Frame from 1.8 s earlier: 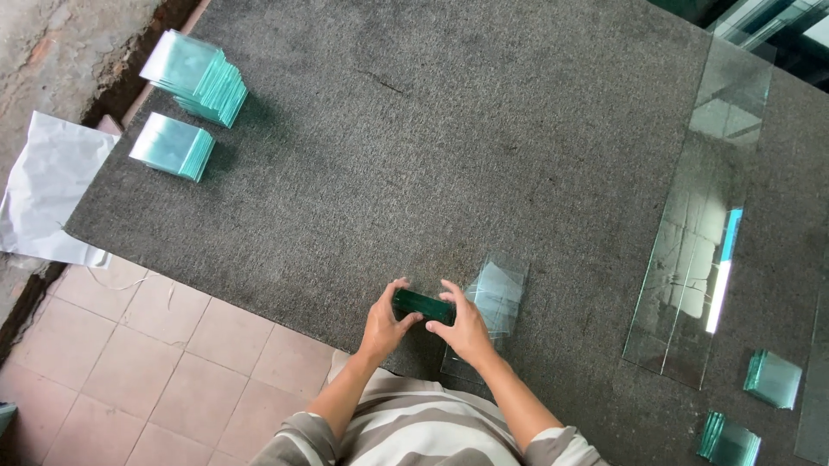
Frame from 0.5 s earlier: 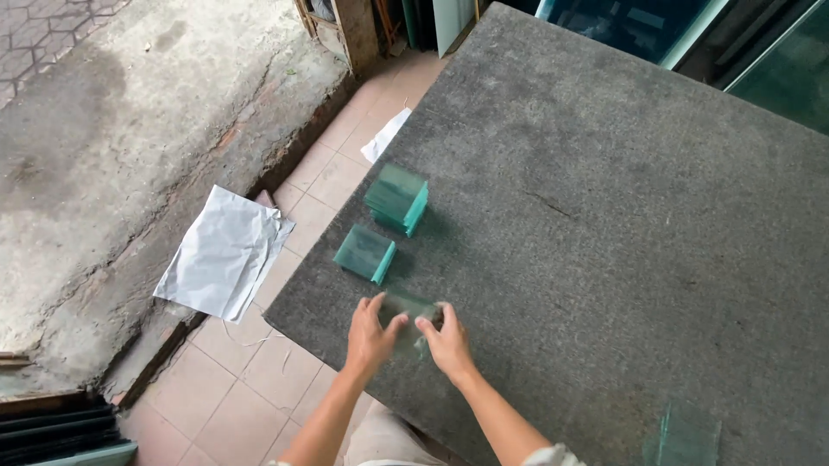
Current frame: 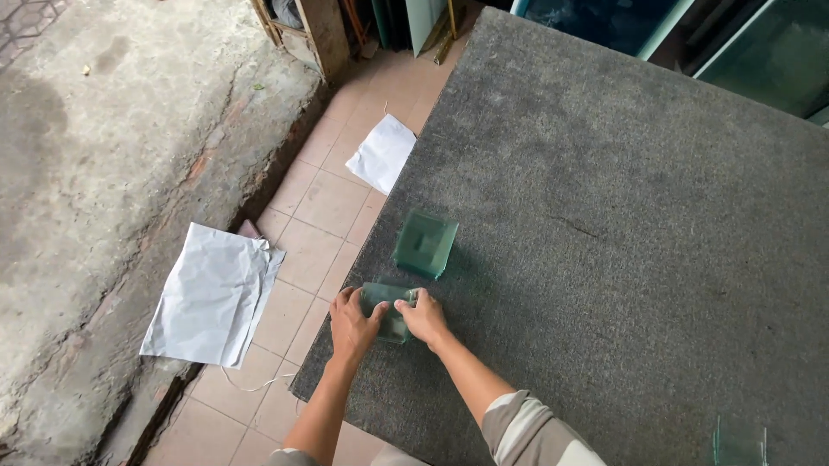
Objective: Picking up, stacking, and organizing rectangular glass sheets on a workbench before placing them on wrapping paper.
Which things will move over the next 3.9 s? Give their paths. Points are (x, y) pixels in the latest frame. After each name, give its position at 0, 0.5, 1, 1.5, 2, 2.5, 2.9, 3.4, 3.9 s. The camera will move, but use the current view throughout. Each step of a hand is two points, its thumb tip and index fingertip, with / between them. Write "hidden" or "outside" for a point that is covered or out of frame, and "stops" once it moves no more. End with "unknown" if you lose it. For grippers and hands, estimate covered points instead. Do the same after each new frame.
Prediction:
bunch of clear glass rectangles: (741, 443) (741, 443) outside outside outside outside outside outside outside
left hand: (386, 303)/(363, 291) (371, 272)/(368, 277) (532, 390)/(533, 370) outside/(770, 424) outside/(729, 454) outside outside/(698, 459) outside outside
right hand: (396, 302)/(413, 295) (404, 312)/(424, 295) outside outside outside outside outside outside outside

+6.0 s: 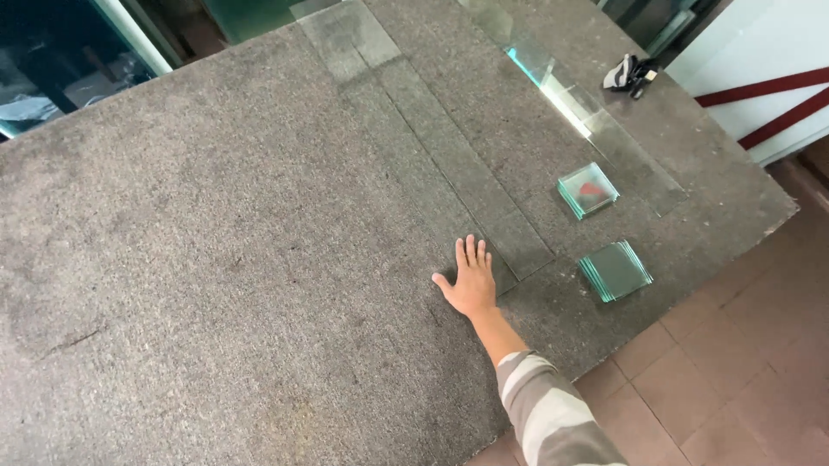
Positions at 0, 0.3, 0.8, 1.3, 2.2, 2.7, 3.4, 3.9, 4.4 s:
long clear glass strip: (389, 149) (391, 176) (408, 253) (413, 265) (326, 312) (302, 276) (323, 310) (331, 309) (327, 334)
right hand: (434, 276)/(460, 243) (423, 335)/(443, 295) (517, 457)/(545, 455) outside outside outside outside outside outside

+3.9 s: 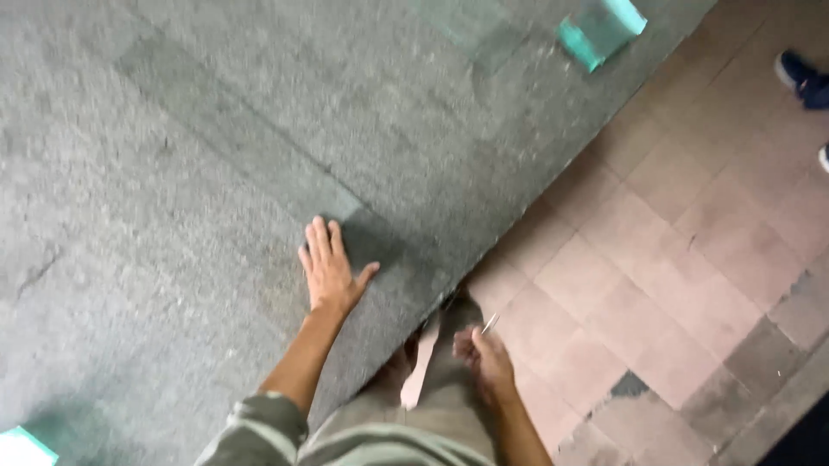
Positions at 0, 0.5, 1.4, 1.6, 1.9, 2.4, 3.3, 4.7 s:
long clear glass strip: (285, 175) (282, 193) (300, 210) (300, 210) (302, 208) (310, 217) (329, 236) (339, 244)
stack of snapped glass rectangles: (464, 324) (462, 331) (461, 329) (456, 327) (454, 323) (462, 335) (454, 334) (465, 349)
left hand: (377, 273)/(331, 232) (404, 320)/(375, 278) (361, 252)/(317, 201) (364, 254)/(319, 204) (367, 257)/(325, 211) (387, 269)/(346, 219) (305, 206)/(255, 163) (345, 235)/(307, 205)

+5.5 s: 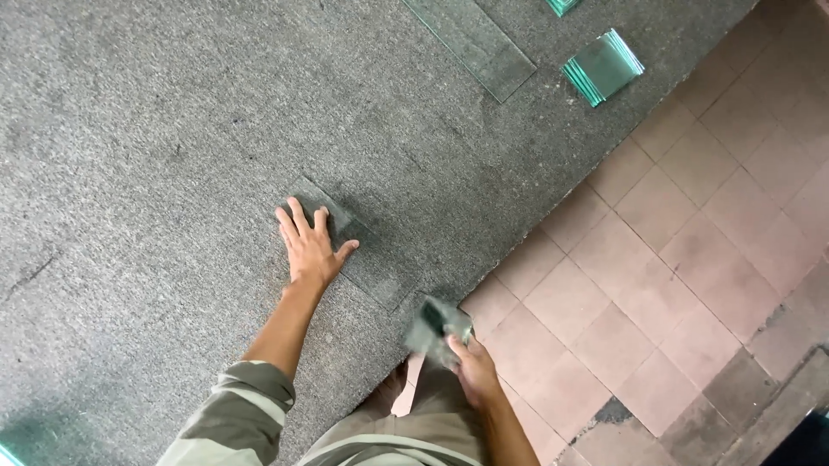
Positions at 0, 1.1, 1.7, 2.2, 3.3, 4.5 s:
long clear glass strip: (352, 243) (394, 280) (392, 283) (416, 308) hidden hidden
stack of snapped glass rectangles: (439, 330) (454, 336) (457, 335) (451, 332) (409, 301) (371, 266)
left hand: (358, 242)/(320, 211) (381, 273)/(369, 233) (397, 284)/(382, 249) (408, 306)/(399, 268) (391, 329)/(382, 323) (368, 300)/(322, 256)
right hand: (452, 338)/(447, 332) (465, 348)/(460, 338) (471, 346)/(464, 343) (467, 342)/(473, 343) (424, 287)/(431, 268) (392, 283)/(390, 257)

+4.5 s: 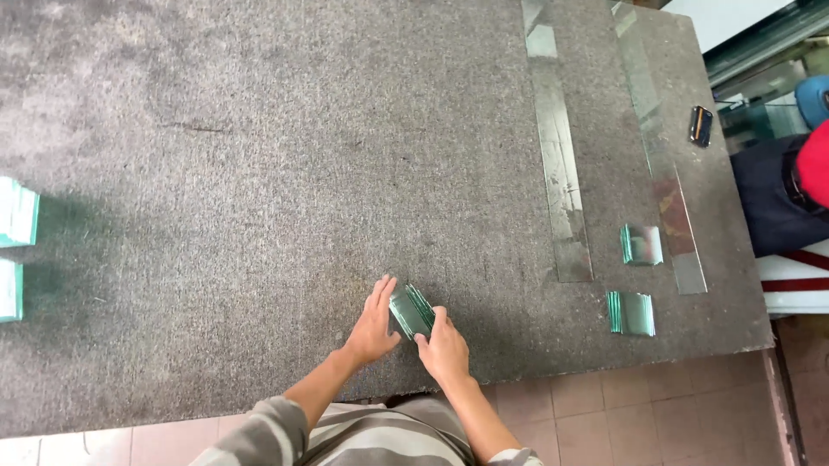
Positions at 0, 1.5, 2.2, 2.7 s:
stack of snapped glass rectangles: (412, 312) (218, 346) outside outside
left hand: (391, 333)/(387, 280) (201, 367)/(195, 327) outside outside
right hand: (416, 335)/(428, 317) (222, 351)/(240, 348) (49, 362)/(63, 355) outside

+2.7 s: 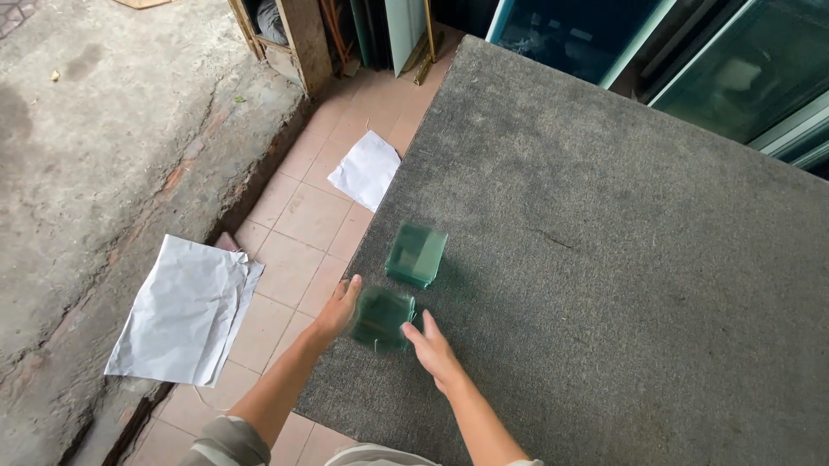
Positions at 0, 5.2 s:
stack of snapped glass rectangles: (382, 318) (378, 293)
white wrapping paper: (181, 311) (132, 366)
left hand: (359, 276)/(352, 280) outside/(5, 354)
right hand: (408, 324)/(428, 313) outside/(109, 459)

